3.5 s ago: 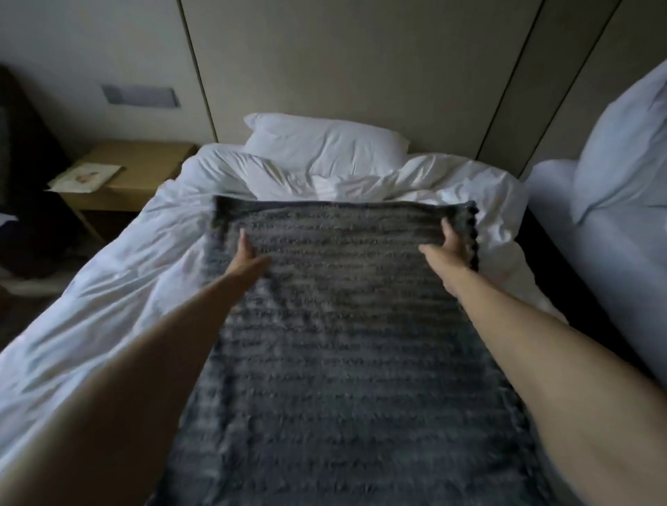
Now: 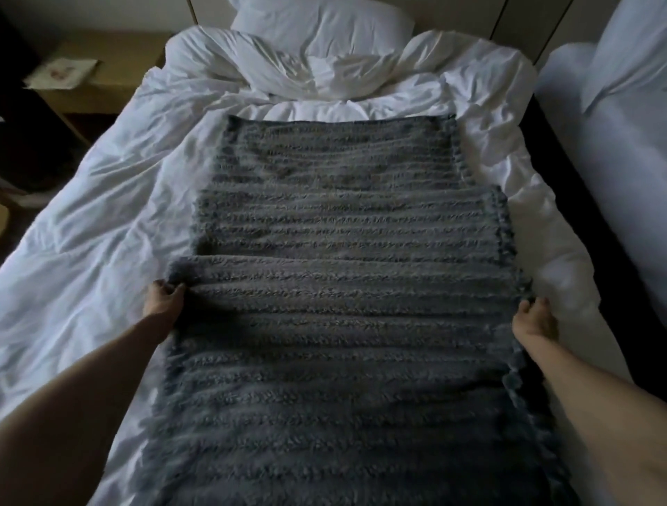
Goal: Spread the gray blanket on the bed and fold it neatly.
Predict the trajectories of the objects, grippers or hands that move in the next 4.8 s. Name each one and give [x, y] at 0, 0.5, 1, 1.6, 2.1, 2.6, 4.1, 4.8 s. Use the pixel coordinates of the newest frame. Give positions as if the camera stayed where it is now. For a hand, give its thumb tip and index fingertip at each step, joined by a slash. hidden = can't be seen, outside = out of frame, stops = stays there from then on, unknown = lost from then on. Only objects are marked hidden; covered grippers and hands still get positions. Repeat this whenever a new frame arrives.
gray ribbed blanket: [349, 303] [350, 379] [340, 500] outside outside hidden hidden hidden
right hand: [528, 305]/[537, 309] [506, 461]/[538, 449] outside outside outside unknown

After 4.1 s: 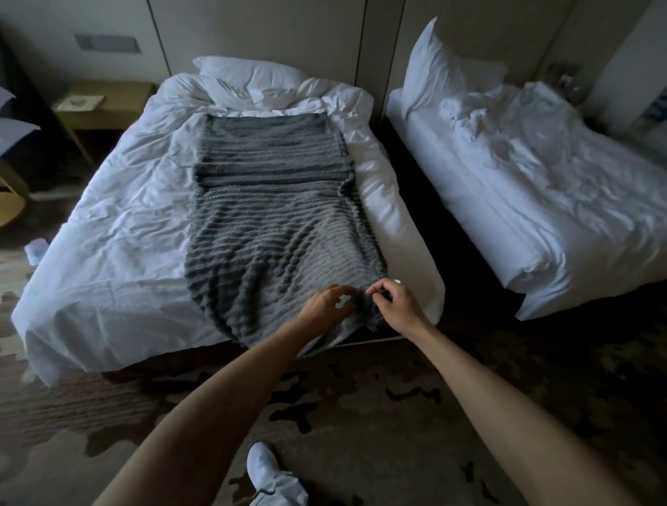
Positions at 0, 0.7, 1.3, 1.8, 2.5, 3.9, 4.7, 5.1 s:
gray ribbed blanket: [281, 219] [279, 222] [281, 221] [278, 214] [270, 202] [263, 182] [280, 187] [278, 179]
left hand: [355, 306]/[356, 291] [354, 292]/[347, 299] [366, 308]/[359, 295] [362, 286]/[355, 277] [281, 272]/[279, 264] [151, 222]/[147, 219] [209, 192]/[204, 191] [237, 197]/[235, 191]
right hand: [375, 293]/[369, 296] [385, 302]/[384, 298] [381, 301]/[371, 290] [372, 279]/[377, 275] [394, 235]/[388, 227] [367, 178]/[361, 167] [343, 186]/[344, 185] [341, 193]/[345, 191]

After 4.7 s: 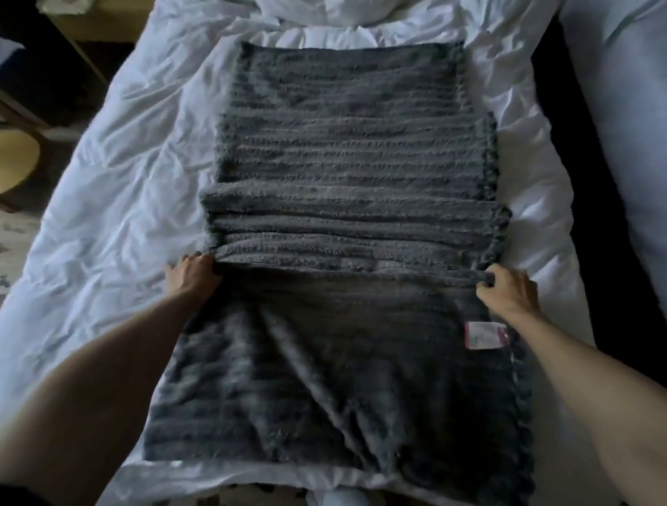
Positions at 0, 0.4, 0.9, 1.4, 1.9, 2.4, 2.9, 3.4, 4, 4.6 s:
gray ribbed blanket: [352, 261] [350, 255] [329, 226] [398, 206] [399, 188] [378, 210] [361, 250] [354, 273] [343, 291] [346, 291]
left hand: [218, 276]/[210, 268] [267, 298]/[266, 273] [419, 283]/[435, 278] [490, 282]/[492, 287] [489, 276]/[490, 274] [452, 287]/[446, 280] [360, 332]/[365, 303] [198, 422]/[170, 416] [144, 468]/[127, 467] [308, 497]/[327, 444]
right hand: [482, 286]/[485, 280] [480, 318]/[490, 320] [502, 376]/[501, 369] [507, 339]/[511, 321] [486, 291]/[497, 291] [488, 279]/[500, 279] [467, 336]/[469, 320] [375, 416]/[375, 402] [391, 479]/[389, 426] [487, 478]/[529, 472]

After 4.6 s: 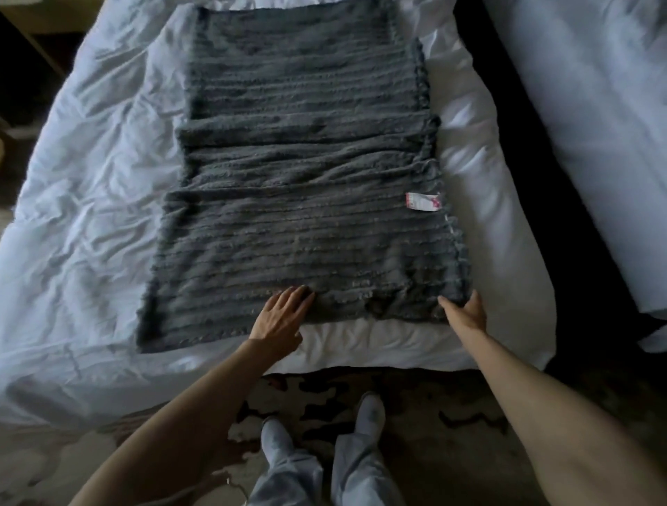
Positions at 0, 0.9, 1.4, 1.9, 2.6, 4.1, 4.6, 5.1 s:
gray ribbed blanket: [311, 172] [314, 180] [306, 182] [306, 262] [293, 189] [314, 132] [299, 102] [287, 112]
left hand: [300, 332]/[310, 288] [243, 342]/[257, 300] [164, 351]/[194, 315] [135, 442]/[161, 392] [73, 254]/[52, 240] [297, 158]/[294, 146] [211, 161]/[202, 150] [197, 177]/[182, 180]
right hand: [441, 296]/[473, 292] [398, 332]/[391, 284] [427, 306]/[407, 280] [493, 389]/[454, 373] [472, 200]/[468, 181] [405, 138]/[398, 129] [244, 158]/[250, 147] [252, 166]/[250, 148]

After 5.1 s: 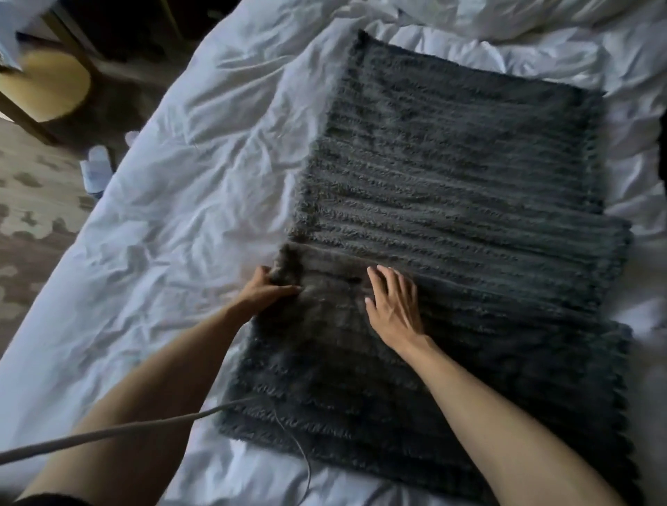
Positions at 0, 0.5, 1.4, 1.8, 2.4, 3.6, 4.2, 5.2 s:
gray ribbed blanket: [448, 266] [450, 296] [445, 345] outside [509, 489] [463, 243] [434, 232] [457, 244]
left hand: [299, 289]/[277, 274] [269, 436]/[291, 392] unknown
right hand: [369, 299]/[374, 271] [455, 465]/[462, 425] outside outside outside [500, 259]/[495, 253] [336, 231]/[355, 210] [583, 292]/[600, 284]

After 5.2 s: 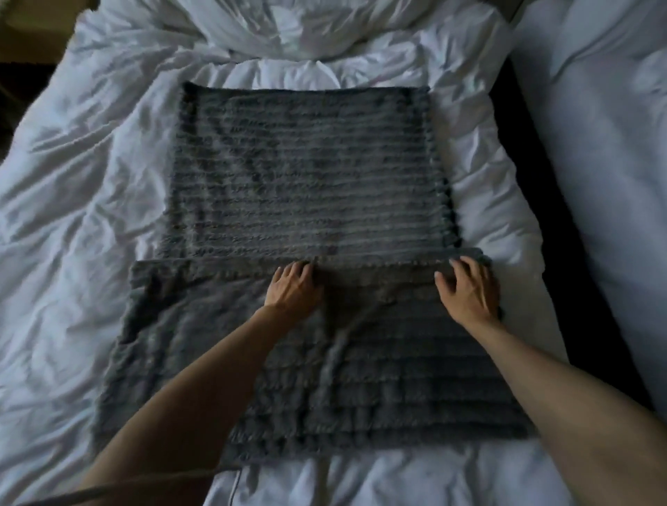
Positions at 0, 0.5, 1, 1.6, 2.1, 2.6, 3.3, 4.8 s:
gray ribbed blanket: [313, 266] [334, 245] [314, 273] [314, 273] [313, 312] outside [319, 352] [334, 296]
left hand: [324, 286]/[313, 261] [445, 281]/[435, 271] [412, 317]/[416, 286] [193, 497]/[201, 429] [156, 494]/[174, 446] outside [96, 319]/[77, 299] [351, 227]/[341, 209]
right hand: [438, 275]/[454, 262] [451, 281]/[459, 276] [463, 319]/[481, 294] [400, 461]/[393, 398] [447, 467]/[428, 419] outside [466, 277]/[466, 263] [408, 212]/[417, 201]

